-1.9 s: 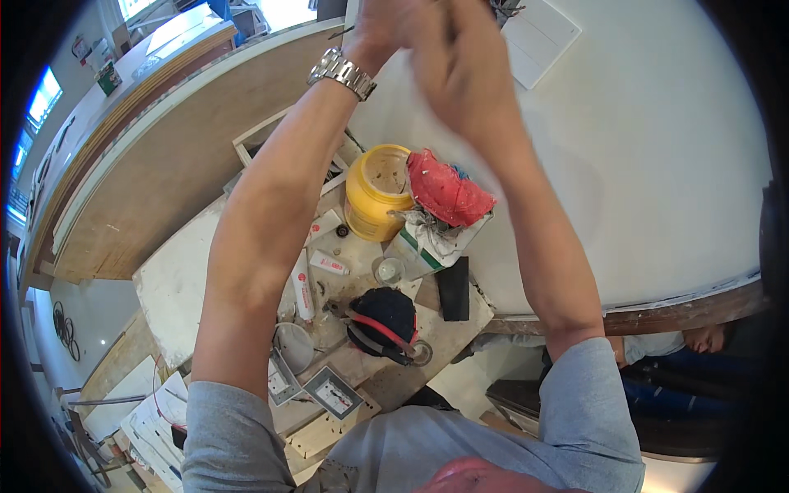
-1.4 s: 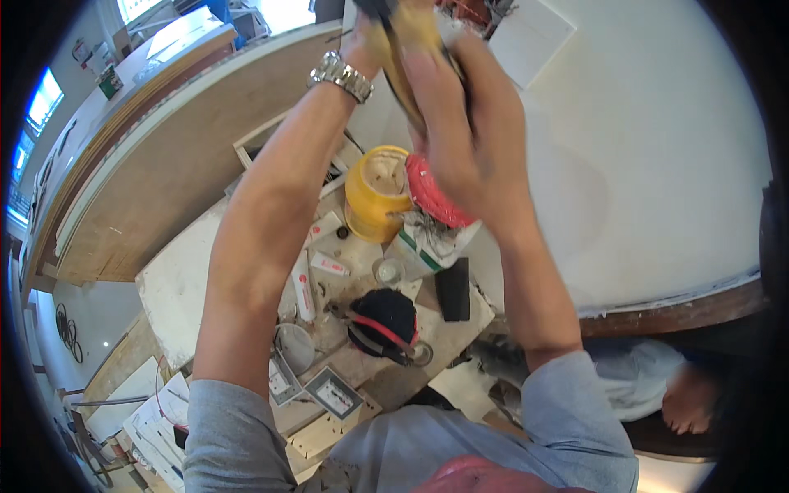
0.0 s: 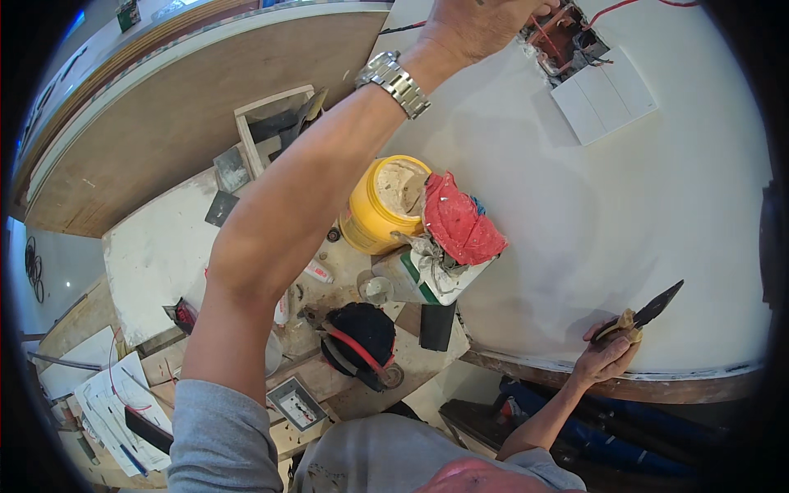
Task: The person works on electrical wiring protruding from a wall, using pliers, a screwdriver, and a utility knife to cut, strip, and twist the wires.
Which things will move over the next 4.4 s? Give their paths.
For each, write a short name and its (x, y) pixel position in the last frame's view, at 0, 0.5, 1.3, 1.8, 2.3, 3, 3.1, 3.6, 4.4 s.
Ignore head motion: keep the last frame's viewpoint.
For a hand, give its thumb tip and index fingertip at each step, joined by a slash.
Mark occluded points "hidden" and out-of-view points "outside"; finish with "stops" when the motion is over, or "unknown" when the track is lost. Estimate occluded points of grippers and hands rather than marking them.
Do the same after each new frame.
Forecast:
yellow-handled long-nose pliers: (635, 320) (633, 320) (626, 327) (623, 329) (623, 327) (621, 328) stops
red electrical wires: (579, 25) (578, 26) (554, 42) (555, 41) (551, 38) (551, 37) (551, 37) (543, 34) (563, 47)
left hand: outside outside outside outside outside outside outside outside/(494, 2) outside
right hand: (628, 342)/(625, 319) (625, 342)/(624, 317) (616, 349)/(616, 324) (614, 348)/(613, 327) (614, 347)/(613, 325) (612, 348)/(611, 328) (612, 347)/(610, 327) (608, 345)/(617, 318) (606, 349)/(611, 325)

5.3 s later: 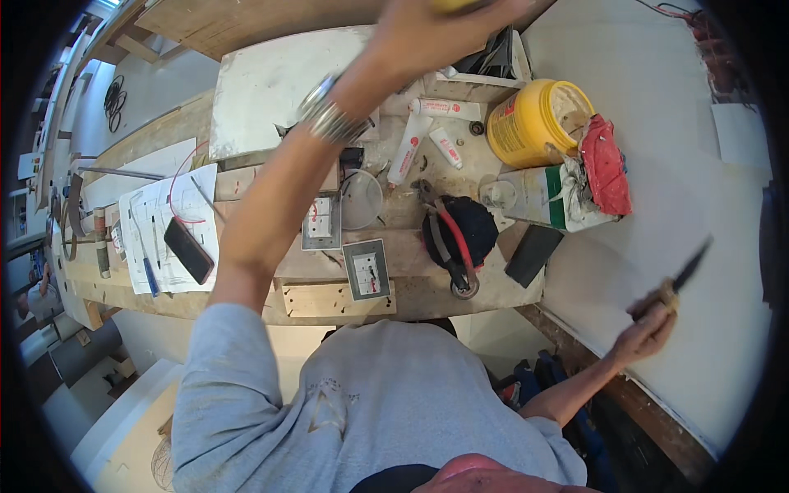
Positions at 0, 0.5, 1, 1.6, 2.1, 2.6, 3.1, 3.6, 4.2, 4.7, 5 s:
yellow-handled long-nose pliers: (671, 288) (397, 212) (381, 203) stops
small yellow and black screwdriver: (456, 4) (344, 246) (395, 207) (702, 94) (725, 81) hidden hidden hidden hidden hidden hidden
left hand: (518, 18)/outside (337, 239)/(342, 205) (311, 181)/(323, 143) (260, 86)/(245, 76) stops
right hand: (658, 305)/(658, 292) (413, 240)/(427, 225) (407, 224)/(398, 214) (706, 86)/(701, 91) unknown

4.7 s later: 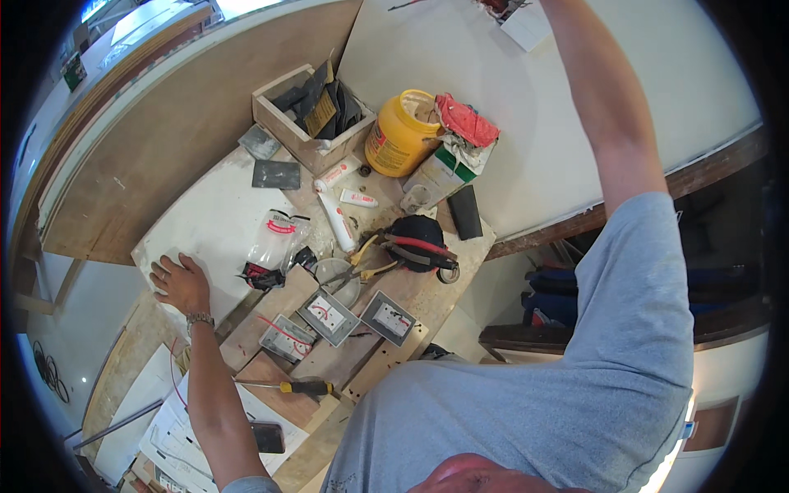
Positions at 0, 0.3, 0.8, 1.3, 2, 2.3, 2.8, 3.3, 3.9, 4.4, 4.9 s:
small yellow and black screwdriver: hidden hidden hidden hidden hidden hidden (467, 14) hidden hidden hidden (444, 36)
right hand: outside outside outside outside (482, 13)/(494, 4) (472, 2)/(473, 3) outside outside (475, 4)/outside (472, 2)/outside (434, 41)/(439, 43)

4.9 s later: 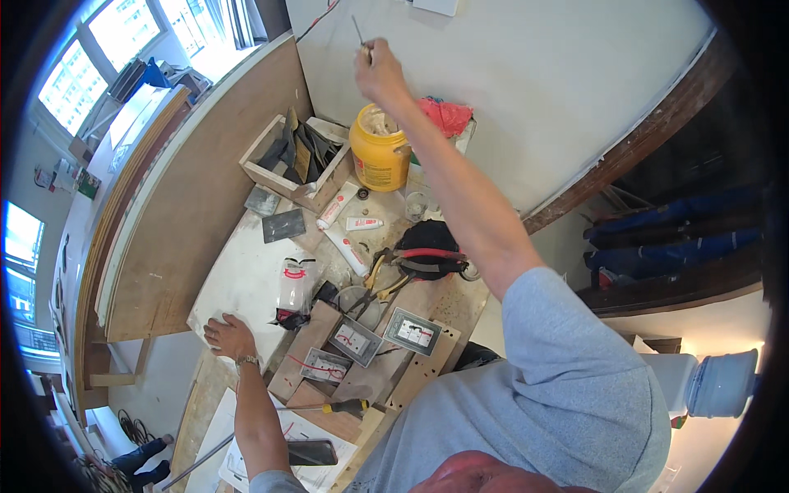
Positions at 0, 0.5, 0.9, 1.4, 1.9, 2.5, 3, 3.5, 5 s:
yellow-handled long-nose pliers: (371, 293) (371, 293) (371, 293) (372, 293) (350, 167) (374, 9) (366, 7) (383, 5) (396, 8)
small yellow and black screwdriver: (364, 44) (367, 200) (352, 235) (374, 235) stops
right hand: (358, 53)/(369, 50) (363, 206)/(361, 198) (372, 238)/(362, 228) (398, 299)/(385, 287) (358, 187)/(361, 190) (354, 8)/(360, 8) outside outside outside

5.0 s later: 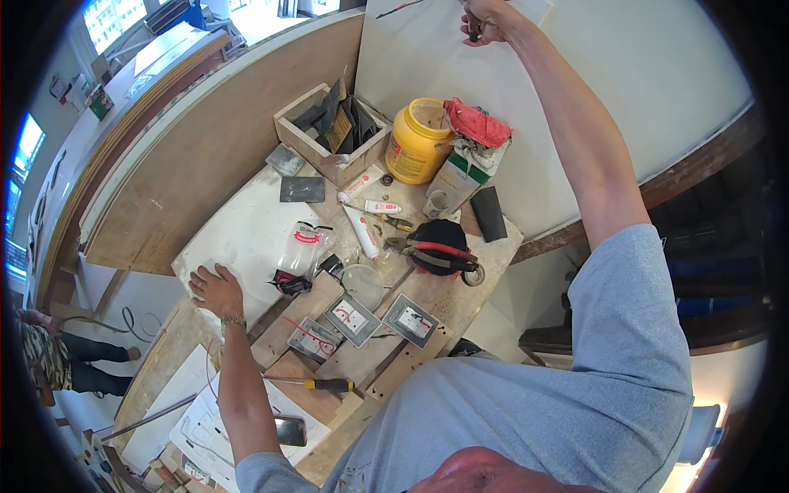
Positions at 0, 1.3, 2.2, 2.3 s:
right hand: (465, 3)/(463, 5) (416, 5)/outside (479, 18)/(469, 9) (473, 15)/(464, 7)

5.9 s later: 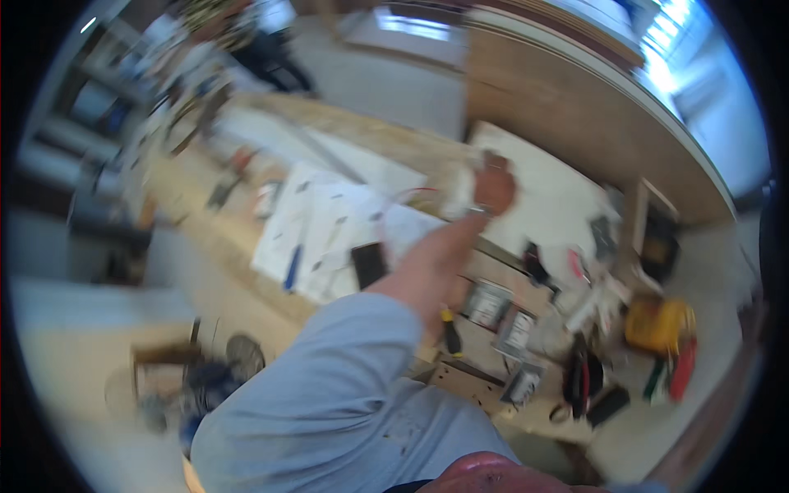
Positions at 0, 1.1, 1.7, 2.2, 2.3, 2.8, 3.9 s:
yellow-handled long-nose pliers: hidden (744, 294) (744, 330) (742, 323) stops

